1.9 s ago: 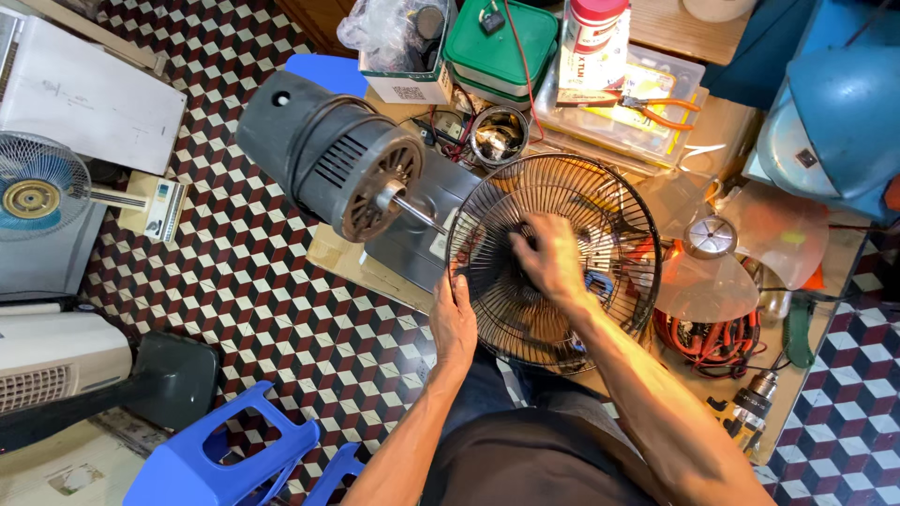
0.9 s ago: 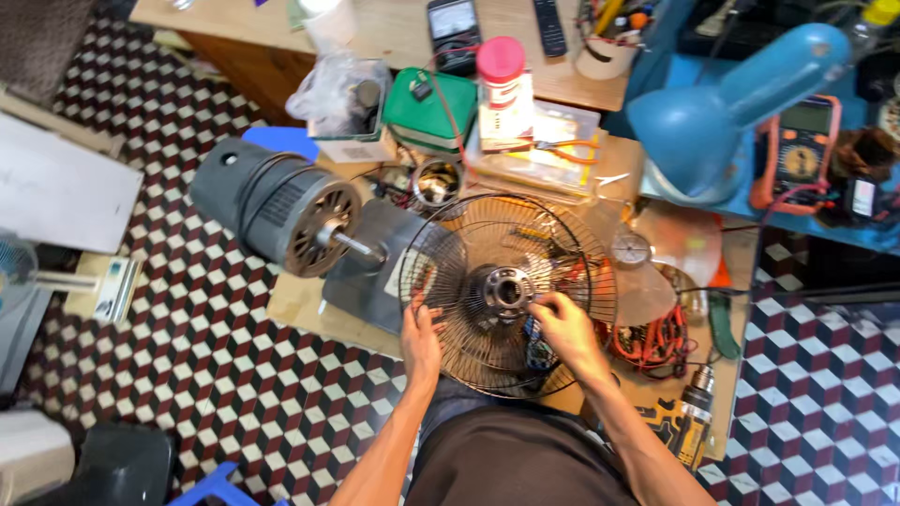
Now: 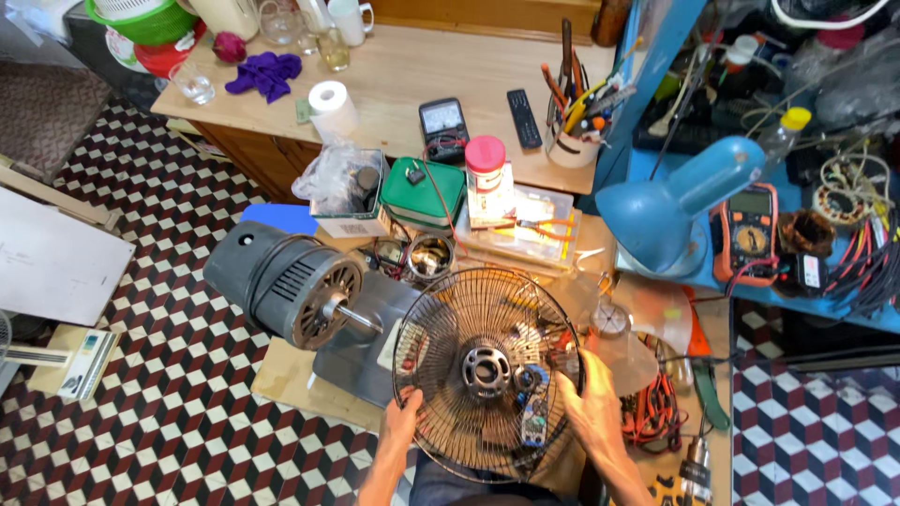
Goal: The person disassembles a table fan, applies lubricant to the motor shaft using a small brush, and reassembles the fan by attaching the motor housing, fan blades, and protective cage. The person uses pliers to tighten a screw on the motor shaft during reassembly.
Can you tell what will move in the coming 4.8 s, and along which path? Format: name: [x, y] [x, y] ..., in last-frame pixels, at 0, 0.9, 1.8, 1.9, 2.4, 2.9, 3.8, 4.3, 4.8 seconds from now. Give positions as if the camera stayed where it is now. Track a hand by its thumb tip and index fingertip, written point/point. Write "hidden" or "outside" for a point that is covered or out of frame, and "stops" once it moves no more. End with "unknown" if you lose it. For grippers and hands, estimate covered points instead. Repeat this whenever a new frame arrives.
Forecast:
black wire fan cage: [487, 372] [464, 343] [464, 343] [464, 343] [464, 343] [498, 333] [468, 335] [480, 319] [506, 350]
small white jar of parts: [485, 171] [488, 299] [484, 352] [476, 342] [470, 338] [465, 340] [469, 348] [471, 349] [474, 354]
red jar lid: [485, 153] [490, 274] [696, 430] [694, 437] [656, 432] [710, 386] stops
left hand: [419, 390]/[418, 389] [448, 302]/[419, 249] [525, 385]/[508, 338] [531, 373]/[506, 328] [547, 359]/[512, 324] [545, 351]/[509, 322] [531, 329]/[492, 297] [521, 328]/[484, 301] [521, 333]/[483, 301]
right hand: [559, 373]/[585, 346] [444, 255]/[474, 247] [727, 430]/[700, 411] [723, 441]/[701, 419] [673, 437]/[680, 435] [595, 385]/[594, 373] [554, 352]/[547, 341] [558, 317]/[552, 310] [570, 286]/[574, 288]

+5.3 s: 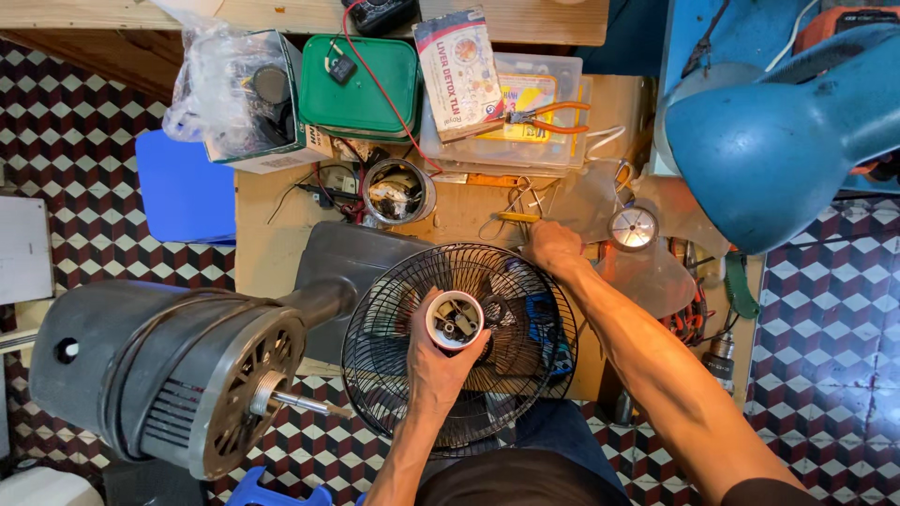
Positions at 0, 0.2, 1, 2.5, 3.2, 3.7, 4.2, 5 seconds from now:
small white jar of parts: [454, 322] [449, 315] [456, 316] [557, 273] [545, 275] stops
metal tweezers: hidden hidden hidden [609, 287] [615, 280] [608, 297] [604, 290] [623, 302]
left hand: [486, 334]/[434, 291] [482, 329]/[431, 287] [486, 329]/[436, 285] [580, 295]/[558, 235] [574, 289]/[542, 239] [574, 295]/[542, 234] stops
right hand: [530, 251]/[538, 242] [529, 252]/[543, 242] [536, 238]/[538, 234] [584, 289]/[598, 272] [588, 267]/[600, 254] [588, 293]/[599, 280] [585, 286]/[593, 273] [597, 301]/[608, 286]

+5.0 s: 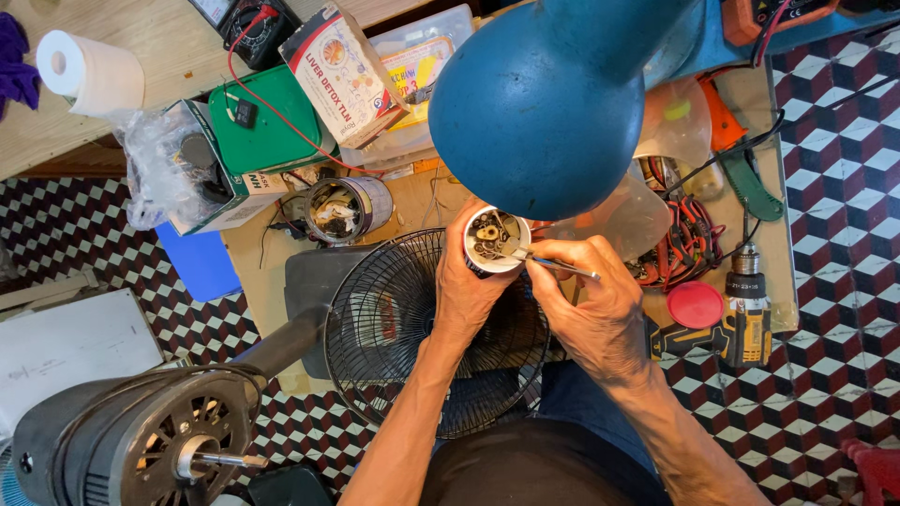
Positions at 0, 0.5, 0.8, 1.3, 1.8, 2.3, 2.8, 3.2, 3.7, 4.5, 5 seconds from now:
small white jar of parts: [495, 243] [501, 246] [507, 251] [505, 253] [504, 251] [505, 248] [506, 239] [507, 222] stops
metal tweezers: [557, 264] [545, 259] [534, 266] [538, 262] [568, 260] [577, 257] [531, 267] [541, 243] [524, 232] [539, 224] [529, 237]
left hand: [528, 261]/[483, 207] [532, 265]/[487, 209] [534, 266]/[491, 210] [533, 272]/[490, 213] [532, 272]/[488, 213] [529, 273]/[489, 211] [539, 248]/[479, 209] [540, 239]/[484, 195] [542, 236]/[477, 196] stops
right hand: [531, 267]/[536, 250] [523, 259]/[531, 245] [521, 267]/[524, 255] [526, 271]/[531, 255] [538, 261]/[544, 242] [554, 261]/[564, 243] [520, 260]/[521, 250] [528, 242]/[533, 231] [509, 238]/[515, 225] [535, 234]/[543, 218] [522, 243]/[523, 228]

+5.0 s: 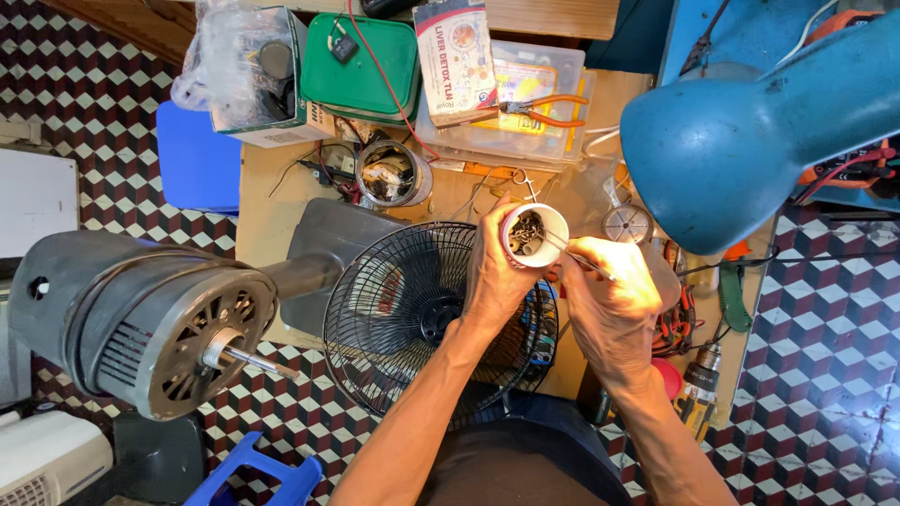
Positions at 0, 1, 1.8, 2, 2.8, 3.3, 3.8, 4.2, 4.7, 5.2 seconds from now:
small white jar of parts: [533, 236] [544, 235] [547, 231] [548, 230] [547, 234] [540, 232] [547, 212] [553, 148] [554, 133] [551, 136]
metal tweezers: [574, 254] [578, 253] [582, 250] [582, 250] [607, 245] [625, 244] [628, 230] [607, 171] stops
left hand: [562, 256]/[515, 205] [567, 257]/[525, 206] [570, 254]/[530, 201] [571, 254]/[532, 201] [573, 260]/[533, 202] [569, 255]/[531, 196] [569, 237]/[537, 182] [562, 170]/[530, 115] [550, 172]/[508, 116] [535, 155]/[531, 127]
right hand: [564, 258]/[572, 244] [562, 255]/[569, 241] [563, 249]/[569, 239] [562, 248]/[567, 239] [597, 247]/[607, 240] [627, 251]/[645, 239] [625, 234]/[633, 223] [623, 175]/[632, 176] [630, 169]/[637, 167] [624, 169]/[631, 167]

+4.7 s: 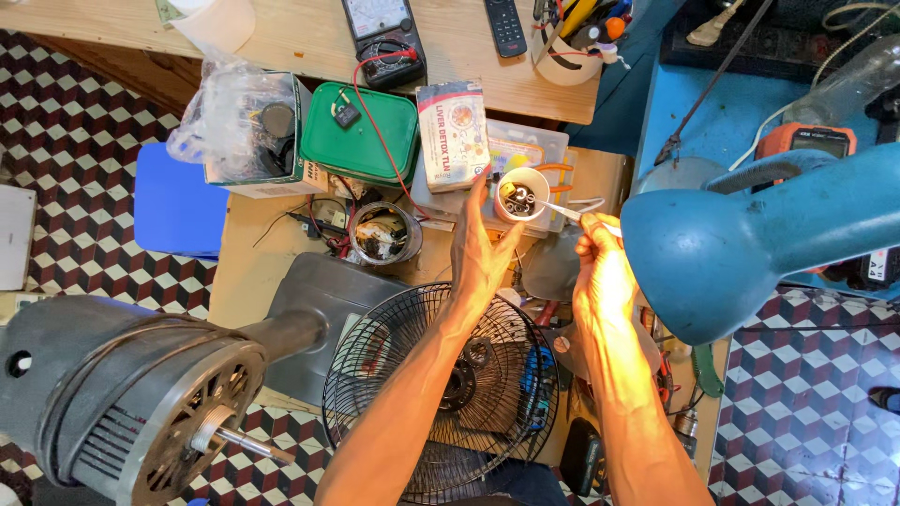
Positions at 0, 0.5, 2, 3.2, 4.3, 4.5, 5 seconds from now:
metal tweezers: [574, 215] [569, 217] [549, 202] [541, 244] [530, 294] [550, 319] [596, 430]
left hand: [521, 224]/[480, 177] [506, 210]/[501, 186] [490, 181]/[496, 176] [501, 196]/[509, 199] [501, 191]/[504, 184] [512, 194]/[510, 189] [563, 384]/[567, 378]
right hand: [591, 220]/[596, 218] [586, 220]/[591, 218] [577, 216]/[578, 211] [528, 205]/[517, 211] [537, 240]/[531, 239] [544, 274]/[535, 275] [579, 407]/[564, 415]

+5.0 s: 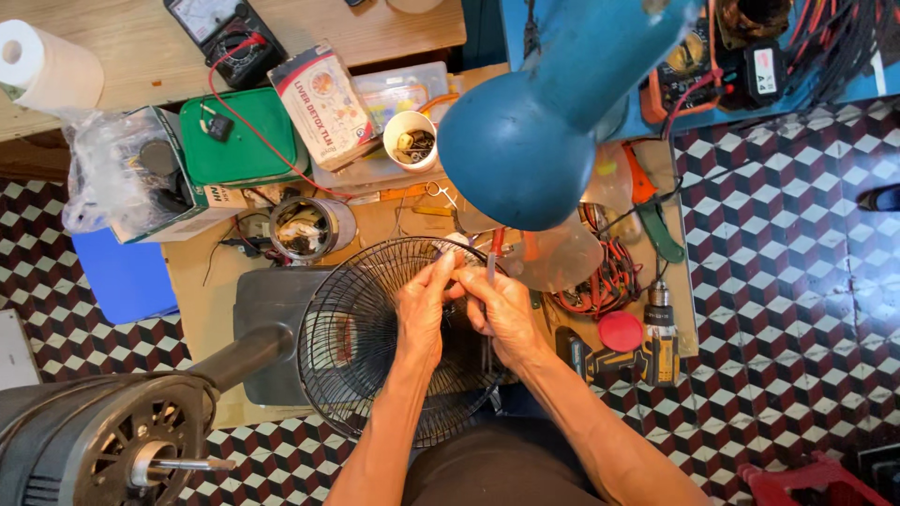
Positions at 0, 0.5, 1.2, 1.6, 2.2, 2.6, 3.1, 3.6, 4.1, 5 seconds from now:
small white jar of parts: [412, 142] [412, 142] [412, 142] [412, 142] [392, 129] [405, 128] [404, 152] [446, 215] [445, 328] [449, 314]
red jar lid: [620, 330] [628, 312] [506, 283] [370, 206] [382, 112] [388, 110] [403, 122] [456, 201] [457, 376] [460, 358]
left hand: [447, 258]/[458, 254] [476, 265]/[475, 258] [475, 299]/[480, 277] [328, 218]/[341, 211] [341, 135]/[340, 126] [350, 126]/[351, 120] [330, 162]/[337, 157] [361, 185]/[374, 184] [425, 325]/[441, 326] [407, 320]/[414, 317]
right hand: [468, 274]/[460, 286] [617, 326]/[659, 304] [511, 256]/[482, 284] [392, 169]/[392, 167] [348, 134]/[351, 65] [354, 132]/[346, 70] [353, 142]/[358, 77] [403, 190]/[429, 158] [413, 471]/[395, 439] [406, 448]/[432, 361]

